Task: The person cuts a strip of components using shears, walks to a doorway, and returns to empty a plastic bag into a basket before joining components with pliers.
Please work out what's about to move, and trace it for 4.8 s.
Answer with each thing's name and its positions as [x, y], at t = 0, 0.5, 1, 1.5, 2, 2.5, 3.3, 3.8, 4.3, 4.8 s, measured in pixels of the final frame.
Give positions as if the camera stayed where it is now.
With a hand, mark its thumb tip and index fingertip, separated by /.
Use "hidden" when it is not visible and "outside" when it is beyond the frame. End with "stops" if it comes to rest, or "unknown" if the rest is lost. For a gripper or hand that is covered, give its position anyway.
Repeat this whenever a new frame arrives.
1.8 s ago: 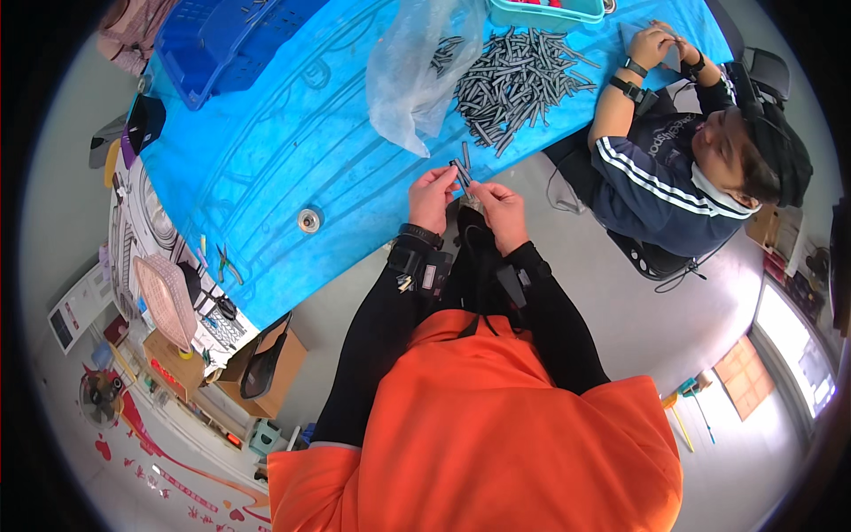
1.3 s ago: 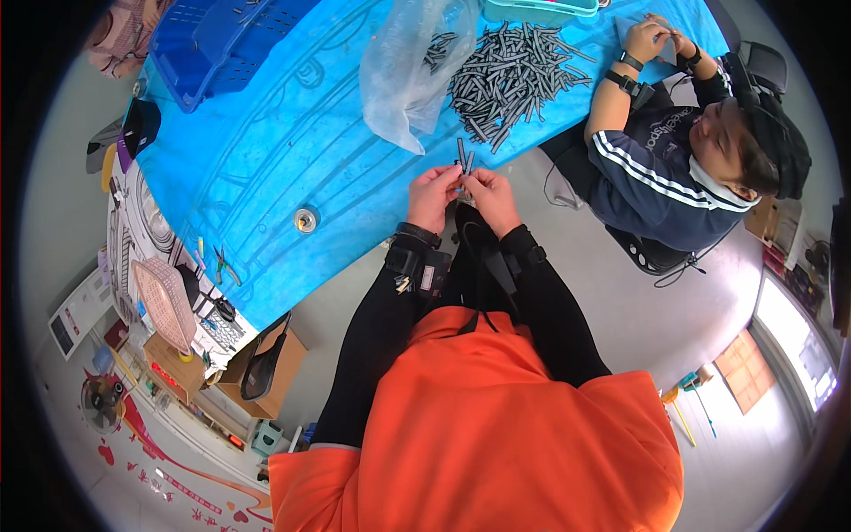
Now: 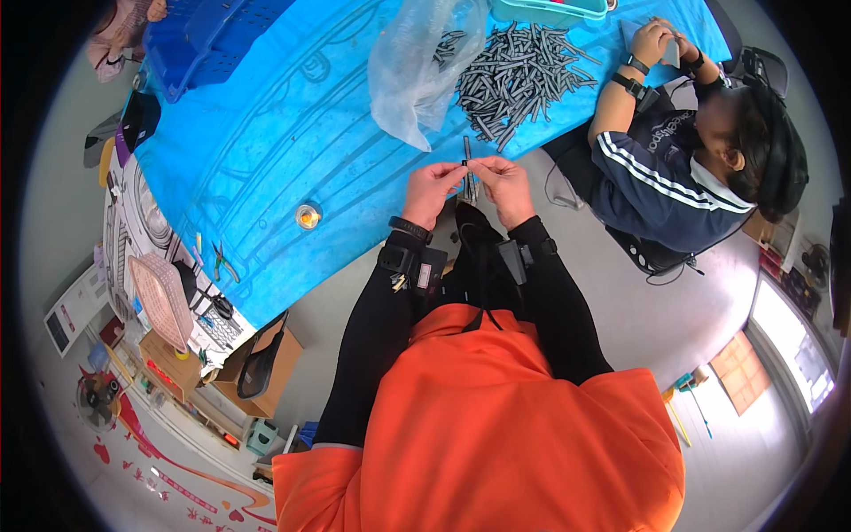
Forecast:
gray component strip: [469, 180] [456, 175] [444, 173] [454, 175] [457, 181] [423, 218] [278, 300] [250, 298] stops
left hand: [464, 168]/[465, 168] [455, 163]/[454, 164] [441, 163]/[440, 165] [447, 162]/[449, 162] [450, 164]/[452, 166] [413, 212]/[417, 208] [276, 307]/[277, 304] [252, 307]/[254, 300] stops
right hand: [473, 165]/[472, 166] [480, 158]/[481, 158] [459, 159]/[461, 161] [458, 167]/[460, 169] [458, 170]/[463, 171] [424, 216]/[427, 219] [286, 263]/[294, 255] [249, 302]/[255, 304] [244, 300]/[248, 297] [248, 298]/[252, 296]

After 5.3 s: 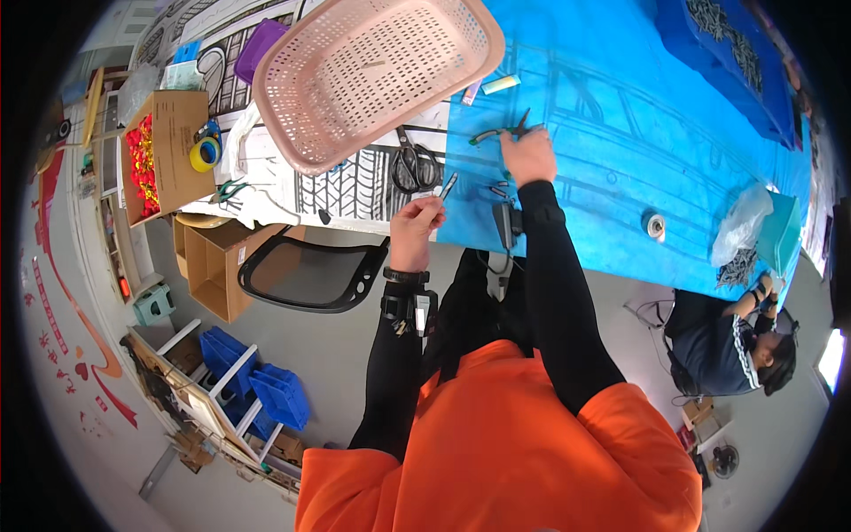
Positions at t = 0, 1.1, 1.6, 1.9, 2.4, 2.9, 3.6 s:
gray component strip: [448, 186] [464, 200] [467, 201] [469, 200] [470, 197] [454, 208] [403, 217]
black shears: [412, 162] [485, 247] [484, 246] [485, 243] [486, 241] [483, 241] [429, 153]
left hand: [436, 201]/[438, 201] [449, 209]/[447, 212] [452, 205]/[450, 212] [454, 203]/[452, 210] [453, 203]/[451, 210] [448, 206]/[447, 212] [398, 230]/[398, 230]
right hand: [502, 134]/[527, 142] [488, 257]/[493, 256] [479, 252]/[496, 257] [480, 251]/[497, 256] [478, 247]/[501, 255] [475, 247]/[504, 255] [432, 168]/[450, 162]

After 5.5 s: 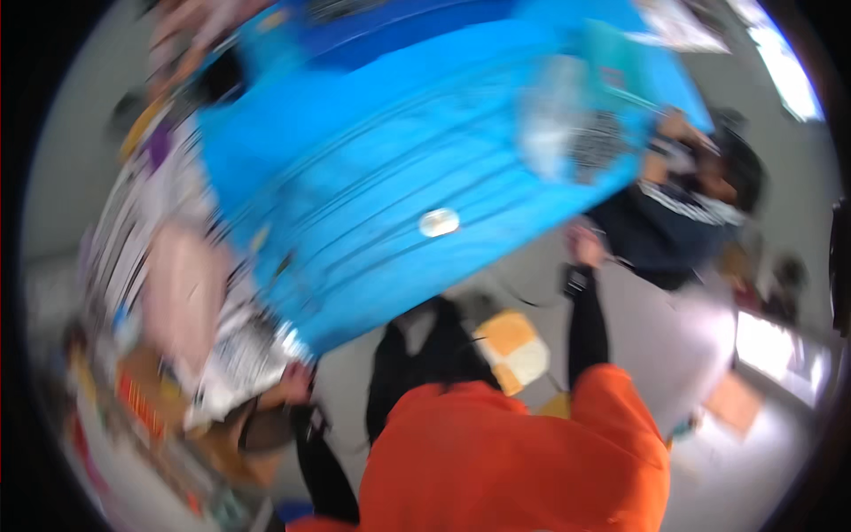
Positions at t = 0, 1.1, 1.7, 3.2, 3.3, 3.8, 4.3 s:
small gray tube scraps: hidden [316, 308] [329, 319] [357, 359] [358, 366] [341, 469] [300, 495]
left hand: [301, 358]/[315, 361] [275, 330]/[270, 330] [272, 332]/[262, 326] [365, 313]/[367, 312] [363, 328]/[367, 327] [347, 428]/[350, 426] [313, 478]/[313, 477]
right hand: [583, 231]/[575, 224] [330, 305]/[333, 284] [347, 312]/[351, 311] [381, 343]/[384, 343] [381, 357]/[382, 356] [361, 451]/[360, 448] [341, 491]/[336, 477]

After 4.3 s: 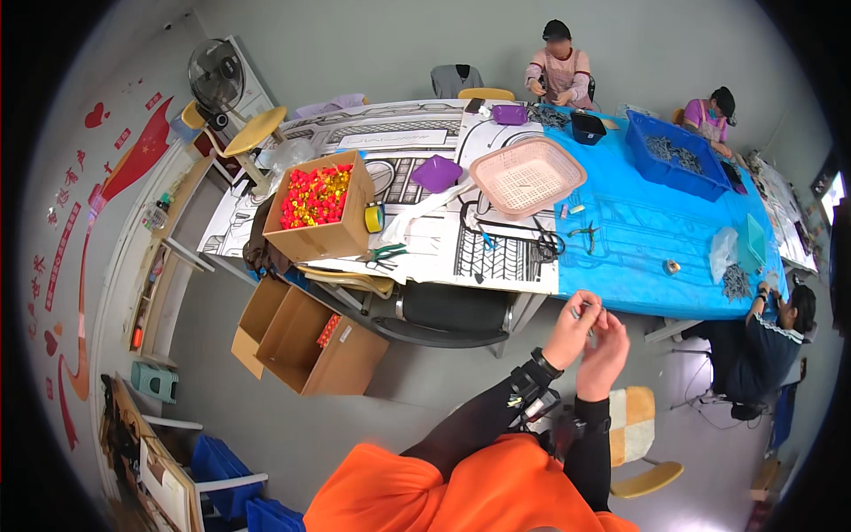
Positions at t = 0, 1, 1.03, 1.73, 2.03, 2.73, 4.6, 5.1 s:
small gray tube scraps: [577, 311] hidden hidden hidden hidden [618, 434] hidden hidden
left hand: [598, 305]/[598, 306] [631, 423]/[629, 422] [633, 424]/[631, 424] [612, 364]/[617, 354] [590, 339]/[602, 342] [634, 406]/[654, 421] [669, 530]/[668, 529] outside
right hand: [619, 326]/[611, 321] [631, 421]/[632, 408] [631, 422]/[633, 410] [617, 349]/[603, 359] [617, 340]/[604, 367] [650, 455]/[655, 432] outside unknown

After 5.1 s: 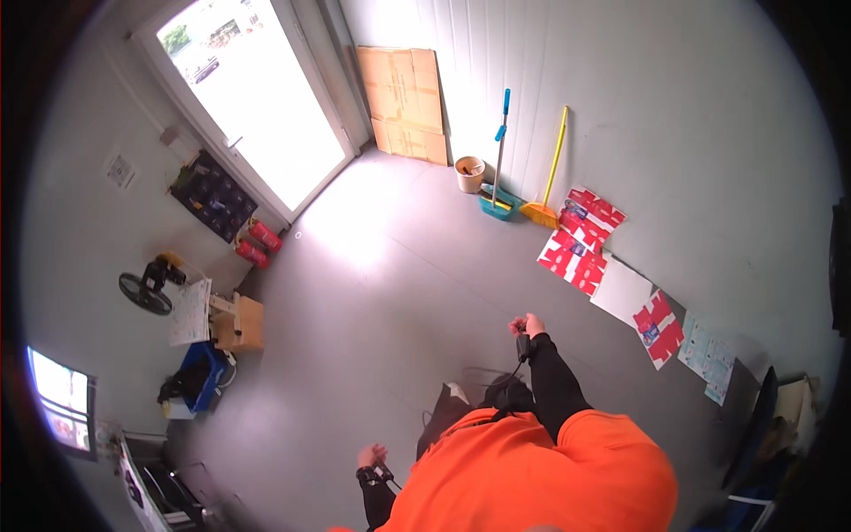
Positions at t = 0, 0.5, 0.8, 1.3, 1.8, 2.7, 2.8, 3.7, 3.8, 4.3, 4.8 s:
left hand: [373, 443]/[376, 442] [383, 434]/[388, 435] [405, 434]/[409, 436] [447, 440]/[450, 441] [526, 497]/[532, 485] [602, 511]/[601, 508] [598, 525]/[598, 522] outside outside outside outside
right hand: [527, 311]/[516, 317] [498, 212]/[490, 217] [494, 196]/[489, 204] [472, 311]/[474, 307] [437, 319]/[441, 320] outside outside outside outside outside outside

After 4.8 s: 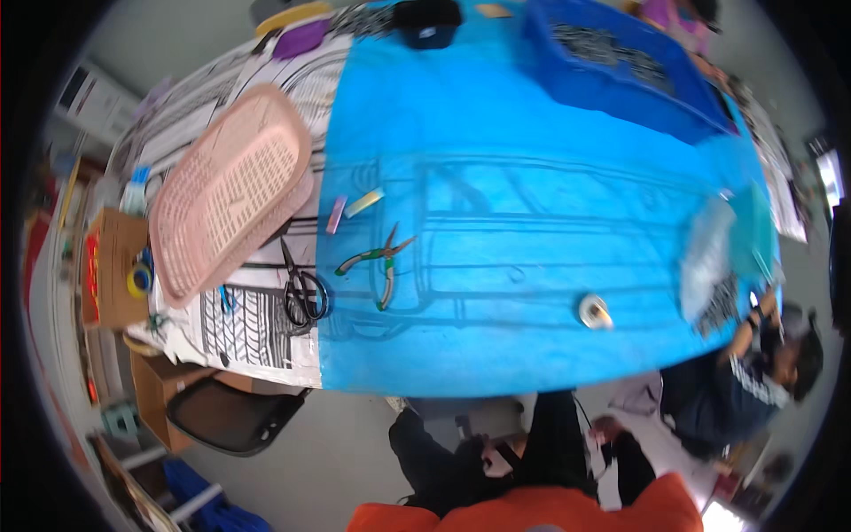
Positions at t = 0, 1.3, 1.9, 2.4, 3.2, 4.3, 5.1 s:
pink perforated basket: [231, 193] [245, 124] [557, 17] [555, 22] [590, 58] [619, 158] [620, 168]
left hand: [450, 396]/[444, 395] [245, 204]/[231, 185] [563, 43]/[558, 33] [534, 49]/[545, 17] [560, 84]/[572, 72] [597, 189]/[612, 188] [577, 207]/[592, 211]
right hand: [589, 438]/[592, 436] [588, 367]/[591, 362] [586, 375]/[587, 372] [586, 374]/[586, 371] [651, 367]/[671, 339] [648, 366]/[655, 347] [694, 315]/[705, 305]

